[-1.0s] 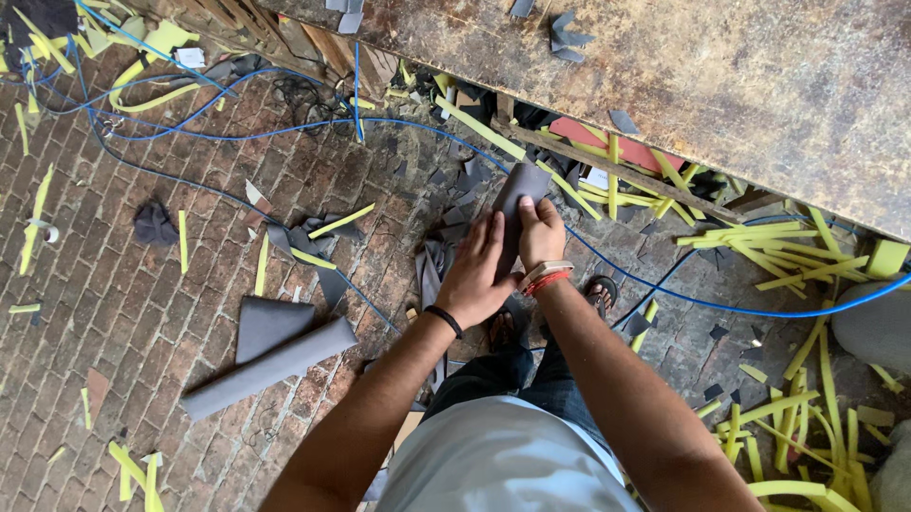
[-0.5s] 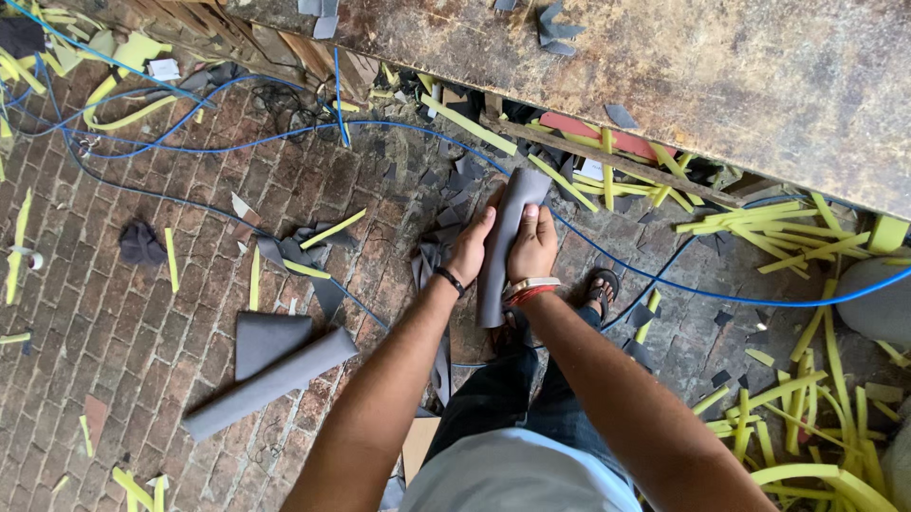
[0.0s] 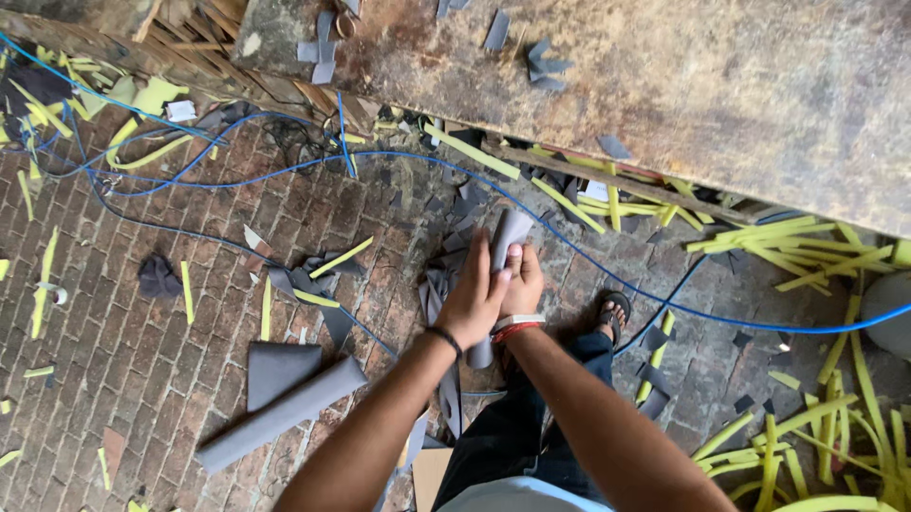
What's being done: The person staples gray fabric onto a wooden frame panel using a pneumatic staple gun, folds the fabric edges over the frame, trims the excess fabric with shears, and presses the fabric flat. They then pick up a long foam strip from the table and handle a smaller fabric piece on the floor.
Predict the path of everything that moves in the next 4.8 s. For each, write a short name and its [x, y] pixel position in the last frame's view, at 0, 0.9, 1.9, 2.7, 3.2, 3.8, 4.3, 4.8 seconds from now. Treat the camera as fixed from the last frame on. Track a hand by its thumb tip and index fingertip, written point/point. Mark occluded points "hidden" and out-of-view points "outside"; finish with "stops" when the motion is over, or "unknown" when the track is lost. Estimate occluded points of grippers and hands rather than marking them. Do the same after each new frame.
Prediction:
gray fabric-covered wooden panel: [498, 277] [503, 234] [472, 254] [439, 255] [459, 262] [503, 244] [611, 212] [717, 334]
blue pneumatic staple gun: hidden outside [524, 226] [485, 266] [582, 206] [786, 135] stops
left hand: [502, 270]/[480, 228] [479, 217]/[449, 175] [464, 250]/[450, 193] [443, 233]/[416, 192] [448, 241]/[423, 200] [509, 250]/[495, 217] [631, 216]/[630, 140] [498, 300]/[524, 244]
right hand: [515, 246]/[503, 257] outside [534, 250]/[544, 249] [495, 290]/[498, 272] [580, 235]/[591, 216] [677, 207]/[667, 157] [565, 273]/[628, 181] outside

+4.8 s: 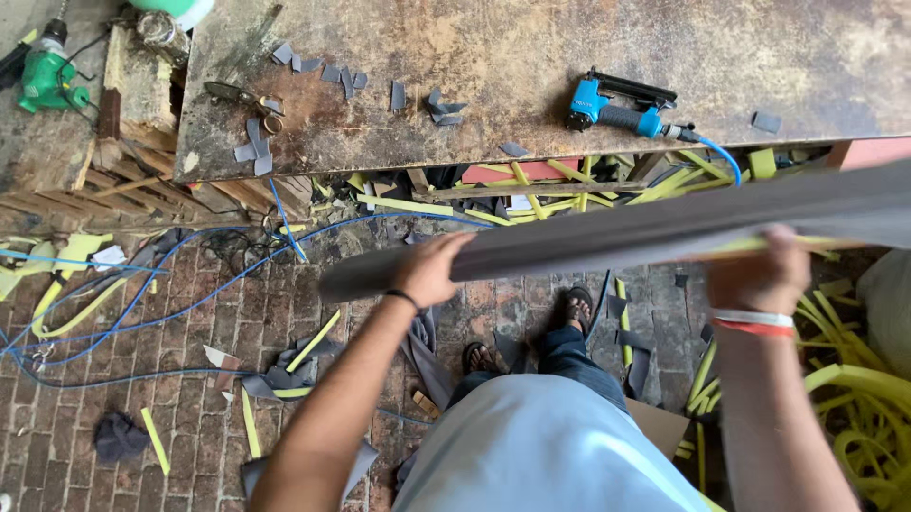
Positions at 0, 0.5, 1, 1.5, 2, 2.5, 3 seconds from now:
gray fabric-covered wooden panel: [626, 236] [614, 255] [506, 184] [499, 215] [506, 208] [516, 203] [503, 218]
left hand: [466, 288]/[469, 236] [395, 208]/[407, 181] [599, 175]/[605, 158] [462, 200]/[463, 197] [499, 218]/[489, 192] [505, 208]/[493, 191] [499, 185]/[494, 182]
right hand: [758, 232]/[763, 196] [771, 269]/[733, 256] [552, 200]/[552, 187] [513, 218]/[518, 198] [544, 170]/[534, 164] [540, 204]/[530, 187] [542, 201]/[533, 203]

